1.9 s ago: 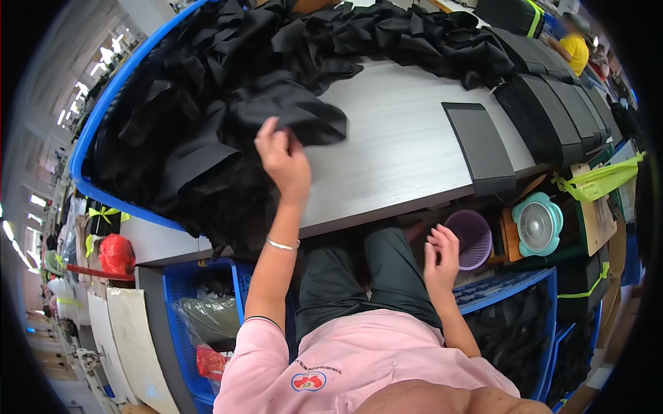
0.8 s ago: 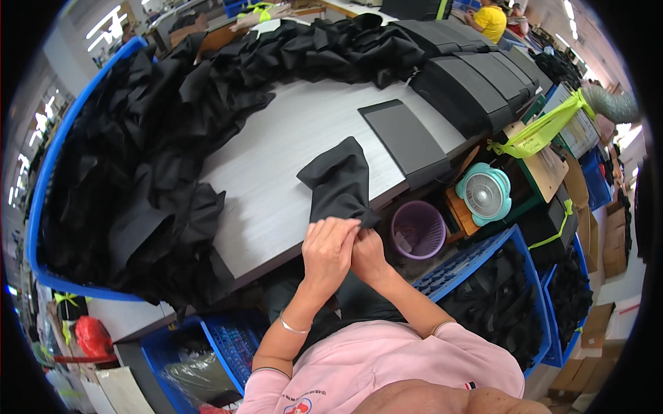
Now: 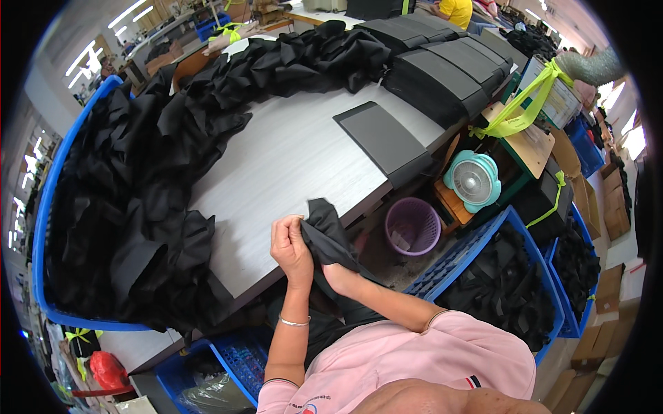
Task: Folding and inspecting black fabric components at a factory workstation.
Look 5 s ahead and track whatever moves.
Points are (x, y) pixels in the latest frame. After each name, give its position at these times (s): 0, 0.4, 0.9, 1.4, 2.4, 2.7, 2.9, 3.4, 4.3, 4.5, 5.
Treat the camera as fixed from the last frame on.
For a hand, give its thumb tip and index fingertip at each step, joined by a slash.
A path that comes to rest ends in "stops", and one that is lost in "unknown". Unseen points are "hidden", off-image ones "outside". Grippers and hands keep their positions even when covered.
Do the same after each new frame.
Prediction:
black fabric sleeve with strap: (329, 240) (292, 256) (331, 290) (364, 301) (297, 302) (296, 303) (295, 303) (293, 267) (284, 204) (280, 197) (289, 185)
left hand: (291, 218)/(297, 220) (242, 212)/(251, 215) (307, 253)/(308, 256) (333, 310)/(341, 283) (270, 249)/(273, 237) (286, 243)/(285, 236) (299, 244)/(297, 235) (310, 270)/(297, 242) (283, 251)/(284, 237) (271, 268)/(257, 260) (279, 219)/(278, 209)
right hand: (312, 246)/(305, 236) (350, 291)/(348, 278) (345, 270)/(336, 260) (301, 289)/(297, 288) (321, 266)/(320, 241) (321, 273)/(319, 269) (335, 258)/(335, 265) (330, 247)/(334, 217) (329, 154)/(324, 149) (334, 195)/(329, 195) (294, 218)/(300, 218)

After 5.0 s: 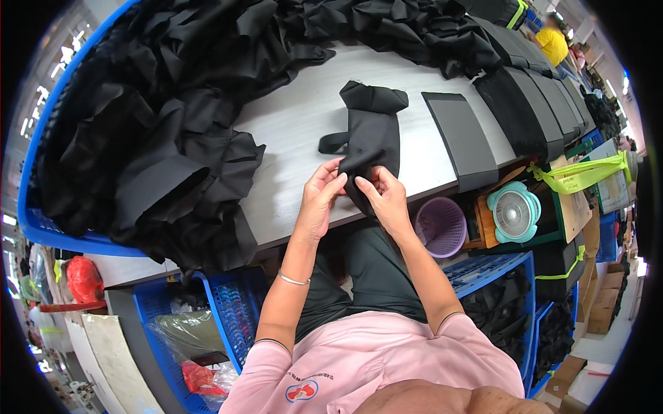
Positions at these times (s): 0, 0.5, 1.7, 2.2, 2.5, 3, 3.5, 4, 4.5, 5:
black fabric sleeve with strap: (370, 143) (359, 139) (367, 143) (367, 143) (367, 143) (367, 143) (358, 137) (390, 157) (404, 169) (402, 178)
dark gray stiff panel: (462, 138) (462, 138) (459, 132) (420, 201) (400, 236) (375, 234) (391, 234) (397, 256) (399, 236) (401, 241)
left hand: (344, 175)/(344, 163) (372, 202)/(373, 177) (334, 199)/(308, 179) (409, 241)/(420, 215) (399, 250)/(415, 222) (388, 236)/(396, 233) (342, 192)/(345, 176) (379, 224)/(401, 215) (389, 243)/(377, 200) (384, 236)/(393, 203)
right hand: (358, 179)/(363, 181) (370, 186)/(368, 180) (456, 148)/(459, 153) (430, 257)/(432, 257) (422, 268)/(421, 271) (423, 260)/(431, 251) (410, 257)/(410, 236) (396, 217)/(399, 206) (428, 183)/(409, 172) (421, 197)/(403, 182)

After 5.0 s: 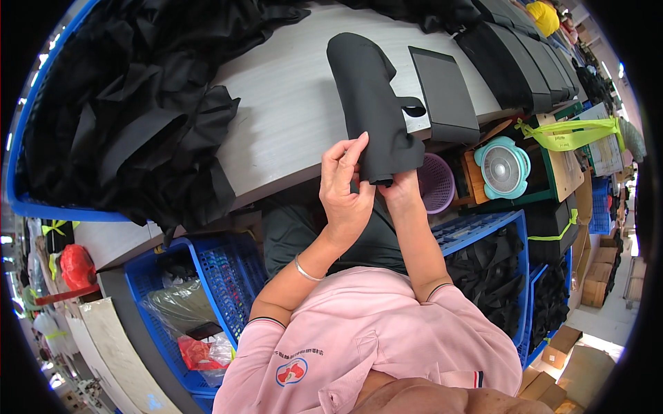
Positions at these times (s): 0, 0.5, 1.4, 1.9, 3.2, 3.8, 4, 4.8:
black fabric sleeve with strap: (373, 109) (373, 108) (362, 103) (354, 124) (387, 211) (479, 240) hidden hidden
left hand: (362, 176)/(367, 137) (359, 178)/(358, 139) (358, 188)/(364, 193) (335, 186)/(320, 167) (328, 186)/(336, 176) (376, 198)/(376, 189) (373, 200)/(378, 196) (251, 174)/(254, 162)
right hand: (398, 135)/(380, 123) (394, 133)/(376, 121) (346, 178)/(341, 151) (337, 184)/(336, 172) (387, 195)/(393, 184) (498, 243)/(506, 241) (550, 280)/(557, 282) (247, 144)/(239, 136)

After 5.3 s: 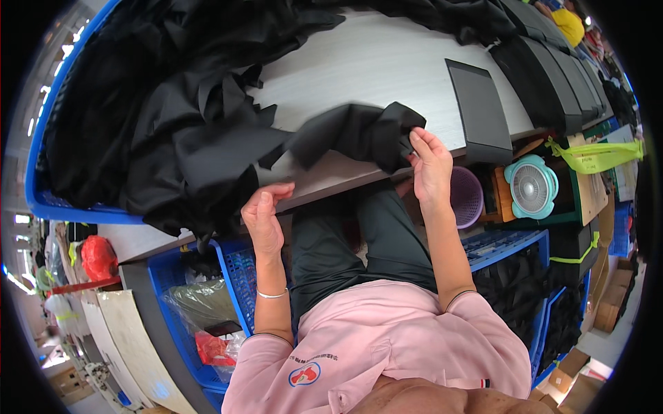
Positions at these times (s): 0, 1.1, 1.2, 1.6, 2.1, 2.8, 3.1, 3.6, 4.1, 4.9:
black fabric sleeve with strap: (357, 135) (406, 142) (409, 165) (429, 203) (387, 172) (391, 230) (411, 280) (356, 222) (362, 236) (381, 214)
left hand: (267, 193)/(285, 189) (421, 230)/(424, 217) (432, 258)/(434, 240) (419, 266)/(415, 265) (357, 119)/(362, 124) (364, 177)/(373, 180) (410, 227)/(427, 227) (376, 176)/(367, 146) (381, 189)/(374, 165) (403, 222)/(405, 196)
right hand: (414, 135)/(414, 128) (386, 152)/(385, 132) (400, 127)/(397, 109) (411, 136)/(409, 141) (381, 211)/(379, 206) (413, 195)/(406, 204) (346, 224)/(346, 229) (428, 199)/(423, 193) (434, 212)/(423, 209) (430, 191)/(432, 171)

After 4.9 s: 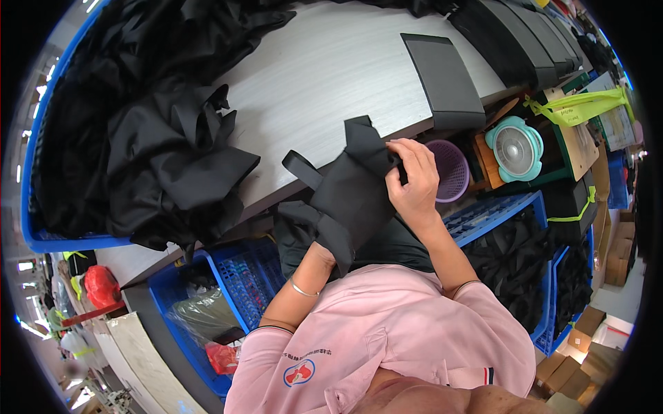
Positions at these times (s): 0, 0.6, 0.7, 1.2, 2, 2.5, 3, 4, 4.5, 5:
black fabric sleeve with strap: (347, 197) (333, 118) (321, 114) (328, 103) (324, 100) (332, 86) (335, 78) (348, 71) stops
dark gray stiff panel: (444, 81) (444, 81) (444, 81) (444, 81) (444, 81) (444, 81) (444, 81) (397, 139) (365, 171) (410, 147)
left hand: (375, 202)/(373, 176) (339, 166)/(343, 154) (335, 177)/(332, 162) (323, 149)/(311, 128) (301, 121)/(306, 112) (313, 125)/(292, 108) (310, 127)/(292, 104) (382, 186)/(389, 141) (383, 175)/(390, 166) (357, 110)/(357, 92)
right hand: (397, 166)/(393, 145) (395, 73)/(393, 69) (406, 75)/(405, 65) (366, 122)/(367, 114) (369, 100)/(358, 109) (385, 101)/(392, 91) (387, 101)/(391, 88) (419, 191)/(423, 190) (417, 195)/(424, 184) (427, 169)/(430, 146)

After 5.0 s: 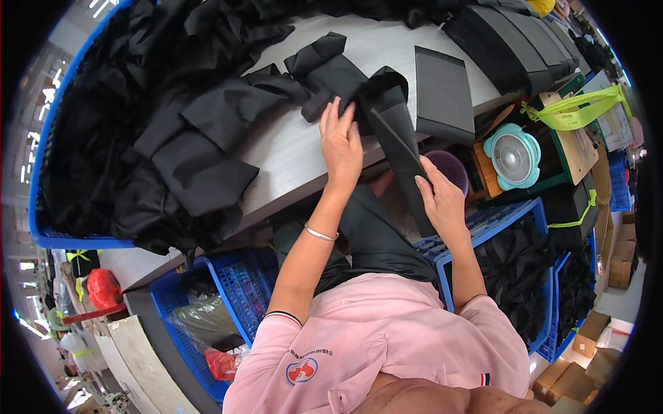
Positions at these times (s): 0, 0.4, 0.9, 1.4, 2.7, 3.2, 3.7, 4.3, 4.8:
black fabric sleeve with strap: (342, 83) (380, 101) (387, 125) (379, 127) (371, 114) (362, 127) (361, 154) (409, 254) (492, 317)
dark gray stiff panel: (402, 157) (397, 176) (391, 197) (388, 198) hidden hidden hidden hidden hidden
left hand: (352, 122)/(352, 105) (387, 172)/(412, 155) (379, 194)/(356, 152) (365, 186)/(366, 153) (354, 190)/(362, 186) (344, 188)/(337, 177) (318, 192)/(325, 183) (358, 230)/(385, 228) (377, 224)/(385, 213)
right hand: (420, 178)/(423, 155) (399, 169)/(401, 160) (413, 132)/(393, 123) (410, 145)/(392, 132) (355, 168)/(354, 152) (352, 186)/(347, 175) (350, 213)/(349, 203) (433, 247)/(423, 240) (512, 324)/(508, 319)

